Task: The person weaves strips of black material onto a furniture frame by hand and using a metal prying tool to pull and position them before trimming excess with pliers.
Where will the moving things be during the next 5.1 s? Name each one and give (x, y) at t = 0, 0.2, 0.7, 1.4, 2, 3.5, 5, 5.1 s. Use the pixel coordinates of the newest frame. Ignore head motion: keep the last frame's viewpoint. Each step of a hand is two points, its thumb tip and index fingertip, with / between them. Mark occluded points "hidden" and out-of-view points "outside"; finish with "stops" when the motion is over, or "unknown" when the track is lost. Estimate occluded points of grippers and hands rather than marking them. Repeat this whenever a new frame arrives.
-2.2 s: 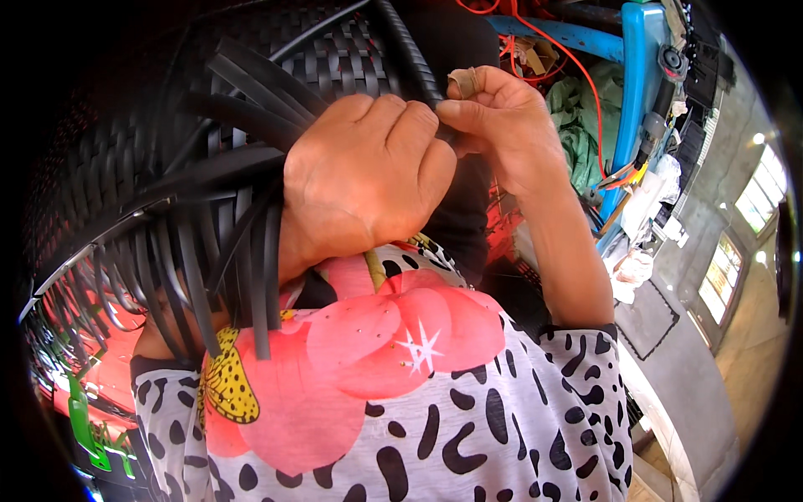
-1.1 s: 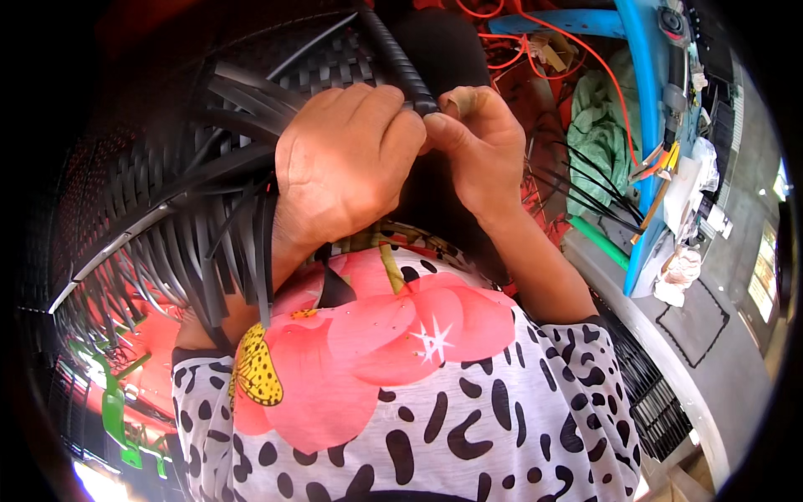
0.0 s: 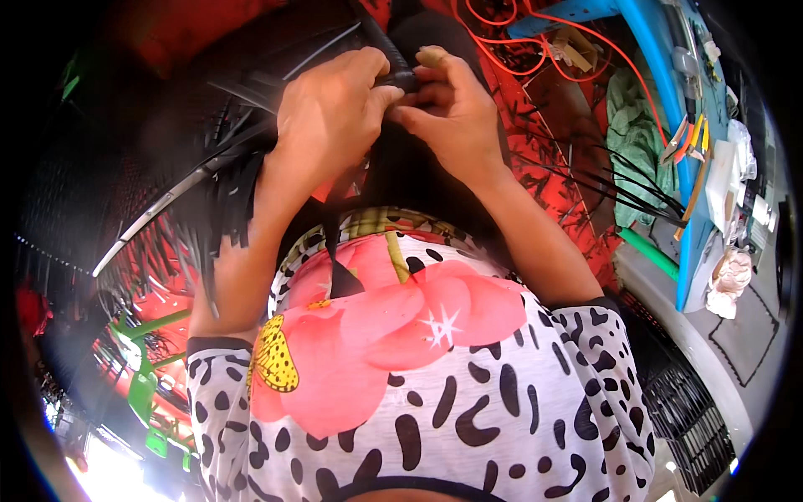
black woven wicker furniture frame: (157, 157) (129, 164) (124, 161) (121, 158) (141, 151) (126, 138) hidden hidden
left hand: (388, 84)/(377, 72) (371, 74)/(361, 68) (359, 83)/(359, 54) (373, 73)/(355, 40) (384, 45)/(362, 26) (349, 59)/(359, 28) outside outside
right hand: (396, 105)/(415, 54) (380, 94)/(388, 52) (370, 81)/(375, 50) (364, 59)/(383, 36) (375, 34)/(376, 28) (390, 25)/(374, 25) outside outside

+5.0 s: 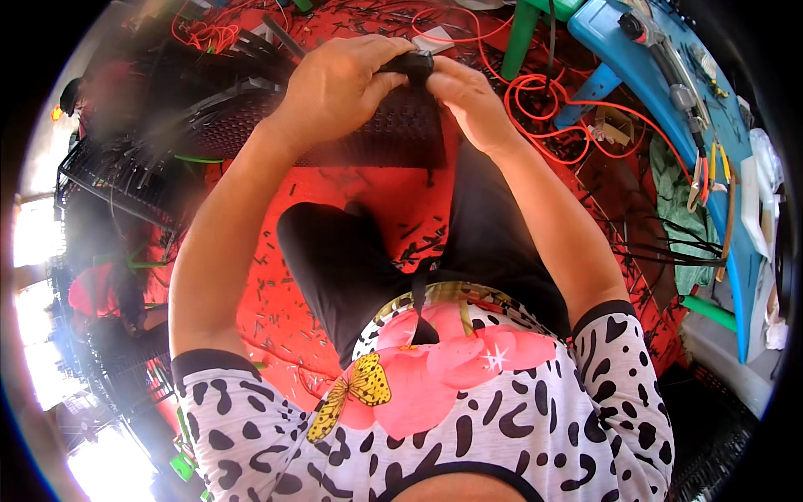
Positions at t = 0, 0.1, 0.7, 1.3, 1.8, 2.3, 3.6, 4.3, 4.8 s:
black woven wicker furniture frame: (251, 119) (252, 120) (244, 123) (345, 118) (356, 100) (384, 124) (366, 124) (340, 136) (345, 138)
metal prying tool with pink ribbon: (695, 183) (695, 183) (695, 183) (695, 183) (694, 184) hidden (685, 175) (487, 162) (472, 149)
left hand: (390, 71)/(407, 40) (392, 73)/(404, 43) (389, 68)/(402, 42) (375, 62)/(383, 51) (390, 52)/(360, 61) (428, 42)/(399, 57) (408, 24)/(417, 29) (419, 44)/(426, 40) (424, 43)/(432, 40)
right hand: (431, 65)/(408, 66) (442, 54)/(413, 59) (433, 52)/(412, 57) (671, 143)/(670, 136) (707, 152)/(712, 151) (699, 166)/(703, 164) (688, 181)/(690, 167) (490, 134)/(462, 110) (469, 110)/(443, 88)

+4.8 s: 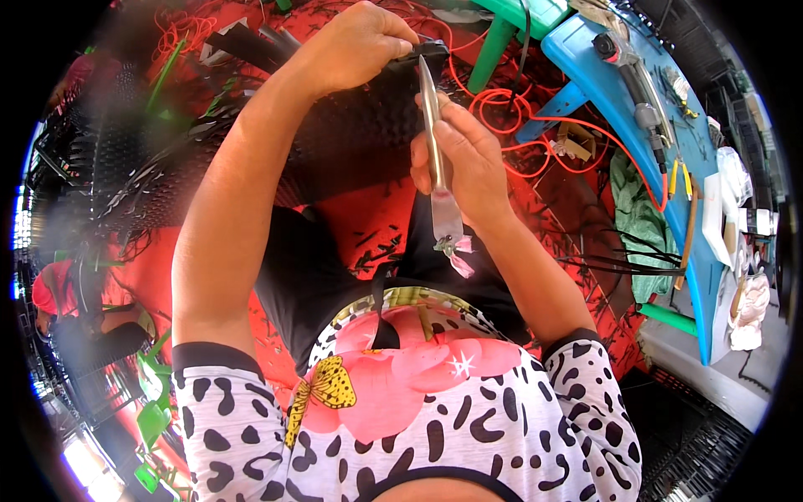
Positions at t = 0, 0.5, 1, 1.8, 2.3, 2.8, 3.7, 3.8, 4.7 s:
black woven wicker furniture frame: (314, 138) (314, 133) (313, 132) (318, 128) (326, 126) (329, 127) (319, 130) (318, 131) (315, 135)
metal prying tool with pink ribbon: (438, 157) (434, 151) (431, 149) (425, 79) (425, 79) (480, 99) (485, 83) (485, 84) (436, 155)
left hand: (404, 51)/(411, 49) (403, 48)/(411, 48) (405, 46)/(413, 47) (403, 47)/(407, 52) (439, 38)/(395, 54) (432, 41)/(399, 52) (403, 52)/(407, 59) stops
right hand: (439, 119)/(416, 96) (436, 118)/(413, 97) (434, 116)/(411, 96) (431, 119)/(432, 79) (435, 119)/(431, 79) (457, 124)/(468, 96) (445, 43)/(433, 34) (444, 39)/(430, 34) (423, 105)/(394, 138)

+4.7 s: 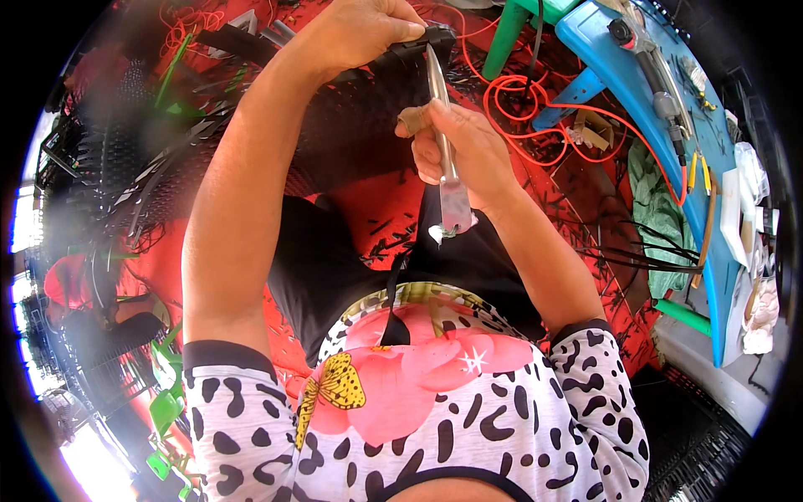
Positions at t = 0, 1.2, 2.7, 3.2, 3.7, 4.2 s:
black woven wicker furniture frame: (320, 125) (334, 113) (326, 126) (325, 127) (329, 134) (318, 149)
metal prying tool with pink ribbon: (445, 144) (432, 72) (464, 32) (476, 29) (459, 35) hidden
left hand: (413, 33)/(414, 45) (433, 22)/(399, 41) (420, 28)/(413, 44) (415, 34)/(411, 44) (418, 31)/(413, 43) (421, 47)/(409, 45)
right hand: (432, 92)/(402, 126) (438, 92)/(445, 89) (422, 33)/(425, 18) (434, 30)/(430, 22) (428, 52)/(449, 23) (431, 36)/(432, 26)

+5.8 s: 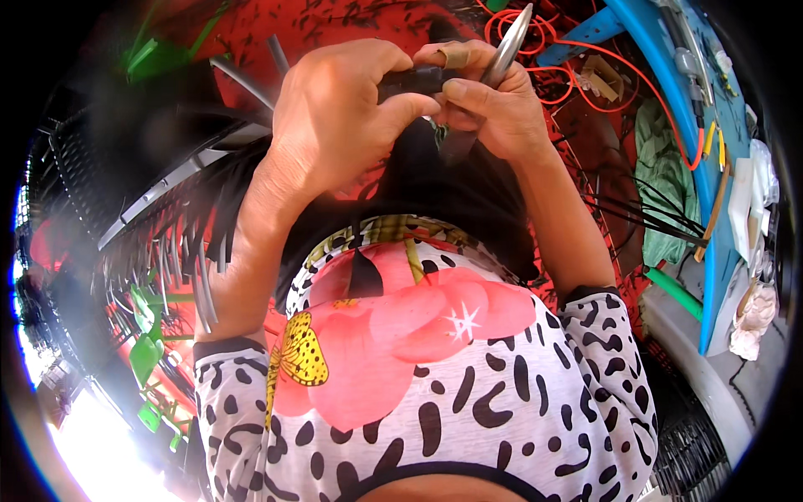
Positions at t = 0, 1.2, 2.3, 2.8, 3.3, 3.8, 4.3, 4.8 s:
black woven wicker furniture frame: (163, 157) (189, 172) (196, 156) (175, 134) (198, 115) (231, 121) (234, 120) (230, 132)
metal prying tool with pink ribbon: (492, 75) (430, 130) (407, 51) (385, 6) (380, 20) (387, 74) (420, 96) (402, 101)
left hand: (416, 94)/(401, 68) (381, 152)/(370, 141) (389, 90)/(375, 85) (370, 33)/(361, 30) (369, 49)/(363, 48) (382, 93)/(372, 88) (380, 94)/(362, 97) (374, 108)/(356, 111)
right hand: (444, 81)/(430, 56) (404, 136)/(402, 129) (395, 72)/(394, 74) (369, 24)/(372, 36) (366, 41)/(377, 32) (384, 86)/(384, 73) (402, 85)/(407, 96) (407, 100)/(397, 92)

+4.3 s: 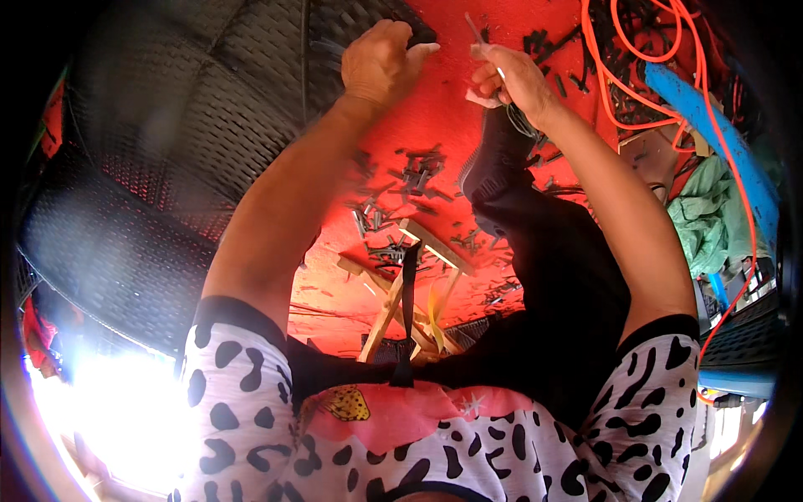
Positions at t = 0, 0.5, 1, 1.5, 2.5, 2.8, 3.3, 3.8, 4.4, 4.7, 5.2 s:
black woven wicker furniture frame: (188, 119) (188, 118) (198, 110) (198, 112) (197, 109) (195, 112) (196, 117) (202, 140) (202, 140) (202, 140) (198, 123)
metal prying tool with pink ribbon: (497, 70) (464, 60) (453, 66) (445, 63) (438, 60) (443, 75) (477, 103) (444, 121) (429, 108) (472, 114) (483, 104)
left hand: (435, 47)/(403, 46) (416, 54)/(388, 52) (420, 53)/(398, 56) (420, 54)/(396, 59) (411, 55)/(385, 59) (405, 52)/(386, 56) (409, 55)/(391, 61) (413, 104)/(410, 105) (429, 126)/(432, 121) (413, 89)/(406, 77) (412, 60)/(377, 62)
right hand: (476, 46)/(474, 58) (473, 65)/(459, 42) (464, 69)/(448, 51) (454, 62)/(440, 43) (445, 64)/(443, 69) (450, 77)/(450, 71) (449, 76)/(455, 75) (417, 84)/(420, 87) (420, 75)/(422, 81) (432, 65)/(435, 76) (440, 66)/(445, 76)

